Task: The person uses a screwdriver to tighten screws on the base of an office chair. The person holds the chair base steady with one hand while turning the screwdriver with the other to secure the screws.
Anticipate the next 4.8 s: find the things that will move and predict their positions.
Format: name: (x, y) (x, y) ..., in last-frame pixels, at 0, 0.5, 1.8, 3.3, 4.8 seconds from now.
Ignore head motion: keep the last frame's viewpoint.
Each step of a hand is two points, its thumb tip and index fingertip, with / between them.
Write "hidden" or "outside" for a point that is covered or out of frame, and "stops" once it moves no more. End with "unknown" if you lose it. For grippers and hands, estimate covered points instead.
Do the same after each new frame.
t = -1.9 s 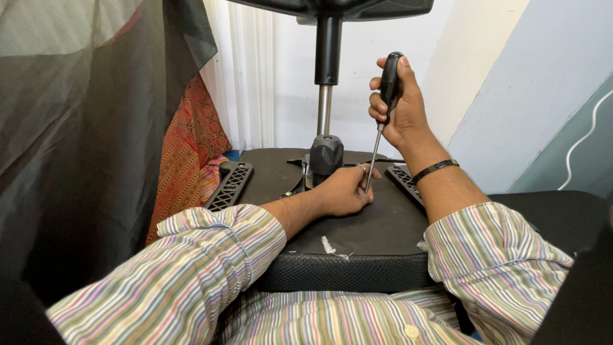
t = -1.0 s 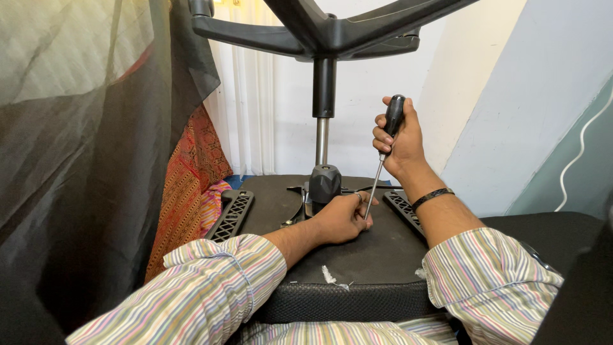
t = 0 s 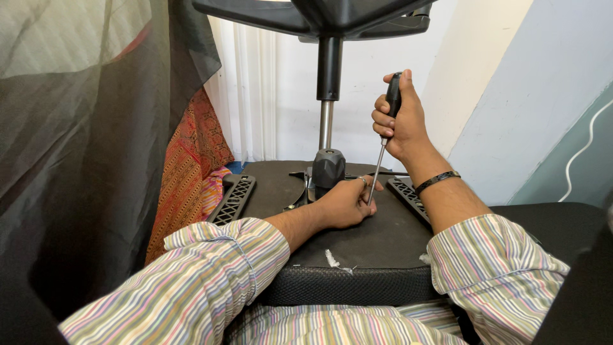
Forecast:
right hand: (410, 71)/(387, 83) (409, 72)/(389, 84) (411, 73)/(390, 77) (395, 65)/(377, 69) (415, 68)/(393, 81)

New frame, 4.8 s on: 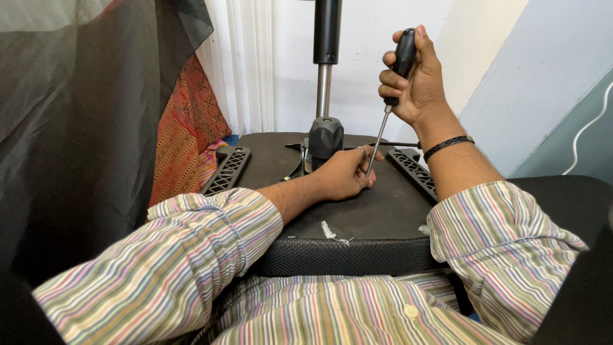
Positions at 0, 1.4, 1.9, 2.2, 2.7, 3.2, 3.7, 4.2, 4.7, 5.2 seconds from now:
left hand: (368, 181)/(379, 158) (371, 159)/(374, 165) (374, 159)/(373, 167) (374, 160)/(373, 167) (372, 161)/(373, 167) (372, 169)/(372, 169) (376, 183)/(375, 170) (373, 180)/(374, 167) stops
right hand: (423, 26)/(398, 41) (402, 33)/(393, 35) (416, 20)/(386, 35) (407, 20)/(385, 39) (405, 22)/(395, 40) (427, 21)/(397, 35) (443, 23)/(401, 44) (432, 26)/(392, 40) (428, 23)/(391, 40) (422, 32)/(398, 38)

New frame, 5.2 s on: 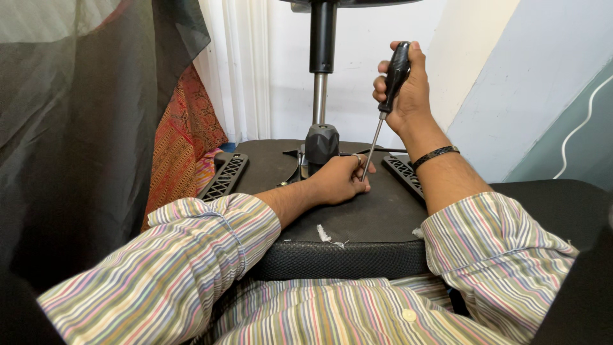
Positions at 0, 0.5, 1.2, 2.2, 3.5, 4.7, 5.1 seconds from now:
black-handled screwdriver: (385, 106) (379, 106) (381, 106) (388, 106) (372, 107) (390, 109) (384, 108)
left hand: (367, 189)/(369, 174) (364, 186)/(370, 174) (366, 187)/(370, 173) (366, 189)/(370, 175) (368, 172)/(370, 176) (371, 176)/(368, 182) (366, 174)/(369, 177)
right hand: (415, 44)/(393, 50) (400, 39)/(384, 41) (393, 48)/(390, 49) (402, 40)/(401, 55) (381, 40)/(370, 54) (419, 32)/(401, 46) (402, 33)/(395, 54)

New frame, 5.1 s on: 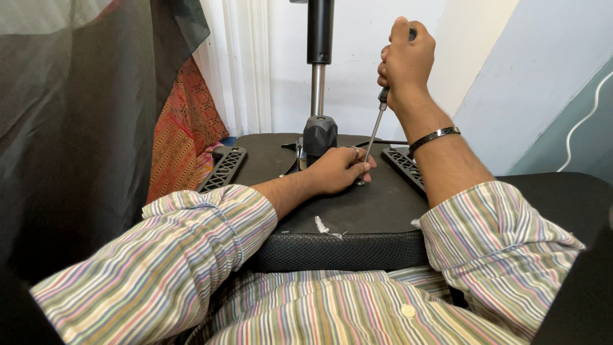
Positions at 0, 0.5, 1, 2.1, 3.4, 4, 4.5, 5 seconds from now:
black-handled screwdriver: (384, 98) (383, 97) (383, 99) (369, 96) (379, 98) (372, 100) stops
right hand: (402, 20)/(395, 42) (399, 19)/(384, 27) (405, 19)/(388, 40) (369, 21)/(364, 38) (393, 21)/(376, 42) (376, 20)/(372, 44) (366, 31)/(361, 54) (376, 33)/(367, 52)

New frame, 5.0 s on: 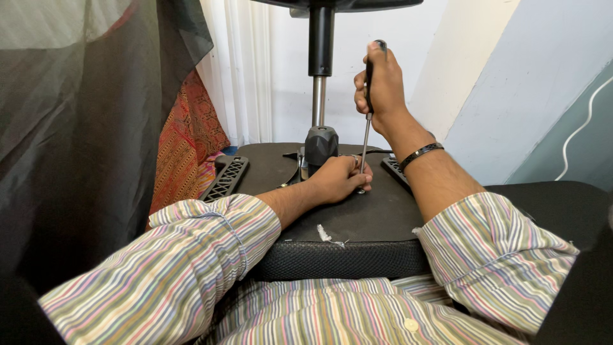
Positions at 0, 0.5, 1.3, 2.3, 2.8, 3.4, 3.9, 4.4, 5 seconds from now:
left hand: (368, 177)/(365, 179) (368, 175)/(367, 179) (366, 190)/(366, 181) (366, 181)/(370, 173) (367, 173)/(371, 167) (364, 184)/(370, 172) stops
right hand: (375, 46)/(367, 64) (369, 36)/(365, 62) (384, 26)/(365, 57) (379, 38)/(371, 46) (383, 35)/(365, 44) (404, 37)/(379, 54) (397, 43)/(372, 56) (388, 33)/(366, 49) (384, 33)/(372, 61)

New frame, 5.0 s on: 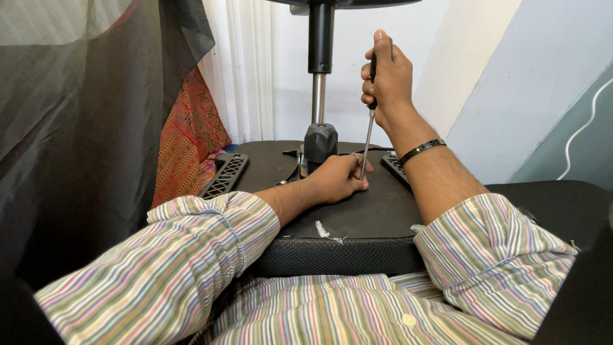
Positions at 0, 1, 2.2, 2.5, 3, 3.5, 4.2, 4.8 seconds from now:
right hand: (381, 32)/(369, 59) (371, 49)/(390, 47) (379, 40)/(396, 37) (373, 42)/(383, 38) (378, 40)/(389, 41) (375, 49)/(391, 47) (404, 53)/(386, 45) (386, 43)/(392, 43)

